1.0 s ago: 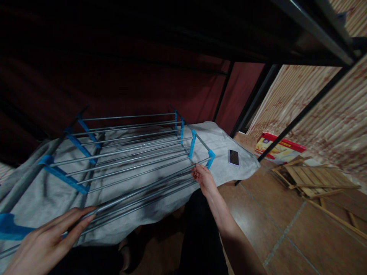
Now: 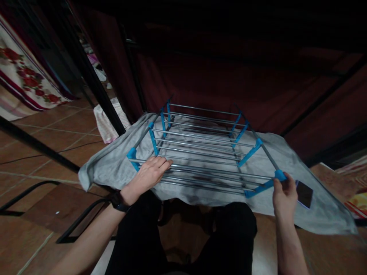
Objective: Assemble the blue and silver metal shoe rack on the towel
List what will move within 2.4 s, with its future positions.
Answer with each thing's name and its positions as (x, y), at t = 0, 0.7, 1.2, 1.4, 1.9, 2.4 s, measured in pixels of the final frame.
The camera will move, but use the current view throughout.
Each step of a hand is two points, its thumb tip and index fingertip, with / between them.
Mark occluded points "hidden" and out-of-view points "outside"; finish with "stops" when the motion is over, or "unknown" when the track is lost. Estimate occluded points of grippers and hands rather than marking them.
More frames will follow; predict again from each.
left hand: (167, 169)/(172, 165) (174, 169)/(170, 170) (175, 165)/(172, 165) (175, 165)/(173, 165) (173, 166)/(171, 164) (171, 167)/(170, 164)

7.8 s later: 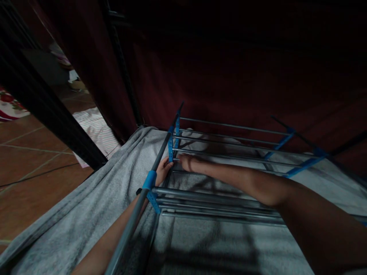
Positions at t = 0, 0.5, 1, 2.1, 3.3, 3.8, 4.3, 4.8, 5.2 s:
left hand: (175, 163)/(175, 158) (175, 161)/(175, 160) (175, 161)/(176, 158) (176, 162)/(176, 158) (175, 163)/(176, 158) (176, 166)/(177, 157) (174, 173)/(175, 159) stops

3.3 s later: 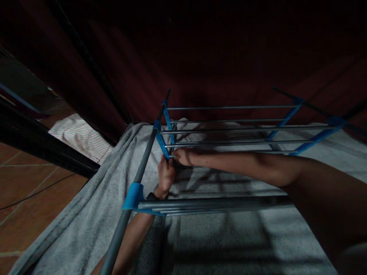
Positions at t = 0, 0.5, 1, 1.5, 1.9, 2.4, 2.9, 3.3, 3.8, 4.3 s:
left hand: (171, 159)/(172, 153) (172, 161)/(173, 152) (172, 170)/(170, 154) (173, 169)/(171, 160) (172, 168)/(172, 160) stops
right hand: (175, 158)/(173, 161) (172, 160)/(173, 159) (185, 175)/(178, 172) unknown

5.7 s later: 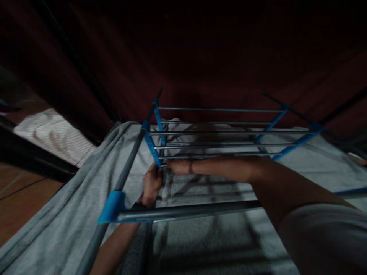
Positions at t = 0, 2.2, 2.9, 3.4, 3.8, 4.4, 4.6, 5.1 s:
blue and silver metal shoe rack: (221, 176) (315, 228) (273, 194) (266, 192) (265, 192) (261, 190) (261, 189) (258, 189)
left hand: (160, 169)/(162, 164) outside/(303, 263) (331, 202)/(328, 194) (335, 197)/(352, 188) (340, 197)/(354, 189) (332, 196)/(346, 186) (335, 192)/(350, 184) (334, 196)/(352, 188)

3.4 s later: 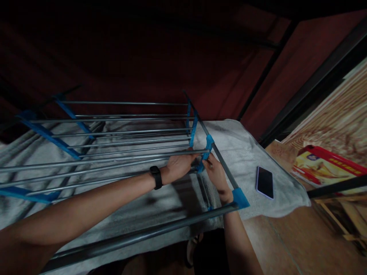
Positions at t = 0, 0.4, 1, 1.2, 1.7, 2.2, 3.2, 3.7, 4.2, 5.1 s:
blue and silver metal shoe rack: (135, 162) (134, 162) (133, 162) (132, 161) (132, 162) (132, 162) (130, 162) stops
left hand: (190, 161)/(203, 154) (190, 160)/(203, 154) (189, 160)/(201, 153) (189, 157)/(202, 151) (190, 160)/(203, 154) (191, 160)/(201, 156) (188, 163)/(198, 156) (187, 162)/(195, 155) (181, 169)/(192, 160) (201, 153)/(201, 150)

